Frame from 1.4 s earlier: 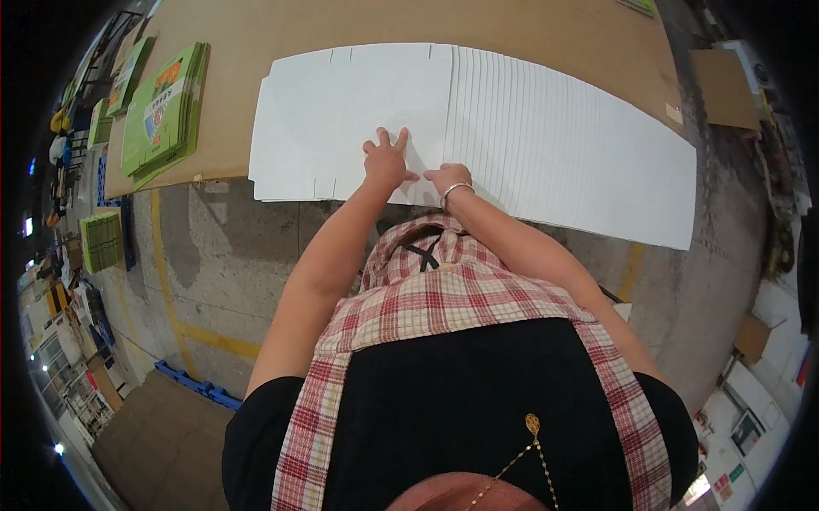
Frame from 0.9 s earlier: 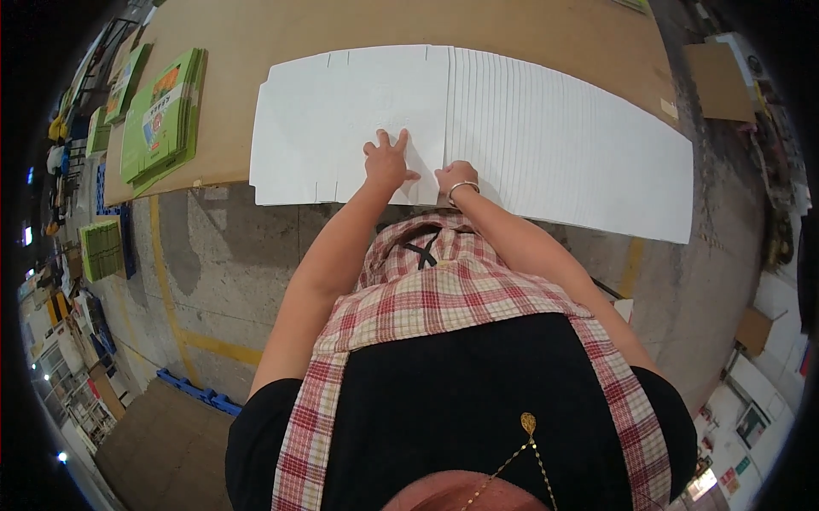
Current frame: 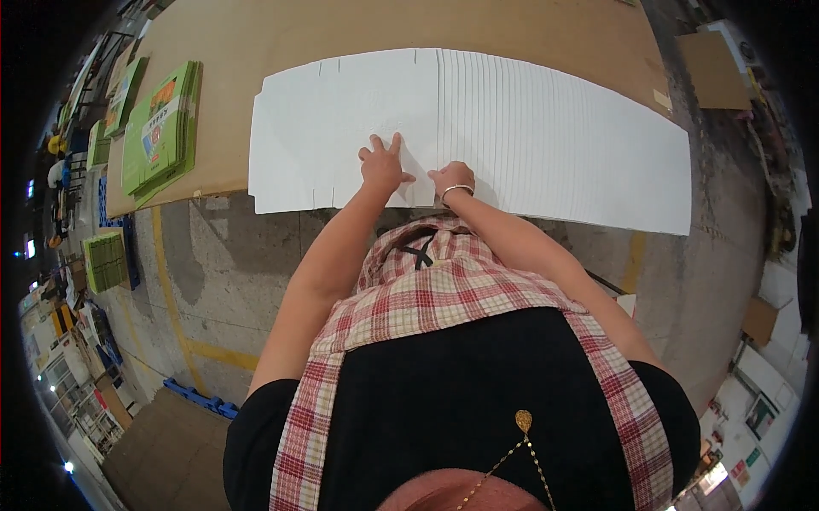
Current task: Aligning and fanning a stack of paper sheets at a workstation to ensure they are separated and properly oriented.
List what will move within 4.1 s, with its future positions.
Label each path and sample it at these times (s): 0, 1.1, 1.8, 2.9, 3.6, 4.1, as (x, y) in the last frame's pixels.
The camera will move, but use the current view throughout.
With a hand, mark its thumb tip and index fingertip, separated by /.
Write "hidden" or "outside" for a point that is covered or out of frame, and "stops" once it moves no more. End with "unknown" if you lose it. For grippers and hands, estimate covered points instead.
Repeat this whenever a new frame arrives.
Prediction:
fanned stack of white paper sheets: (461, 130) (463, 127) (466, 126) (479, 108) stops
left hand: (410, 182)/(397, 135) (413, 176)/(399, 129) (406, 174)/(394, 127) (380, 196)/(359, 163) (265, 276)/(246, 270) (209, 263)/(200, 259)
right hand: (431, 174)/(444, 176) (440, 182)/(446, 186) (432, 180)/(441, 185) (534, 206)/(547, 214) (316, 182)/(328, 184) (253, 154)/(267, 150)

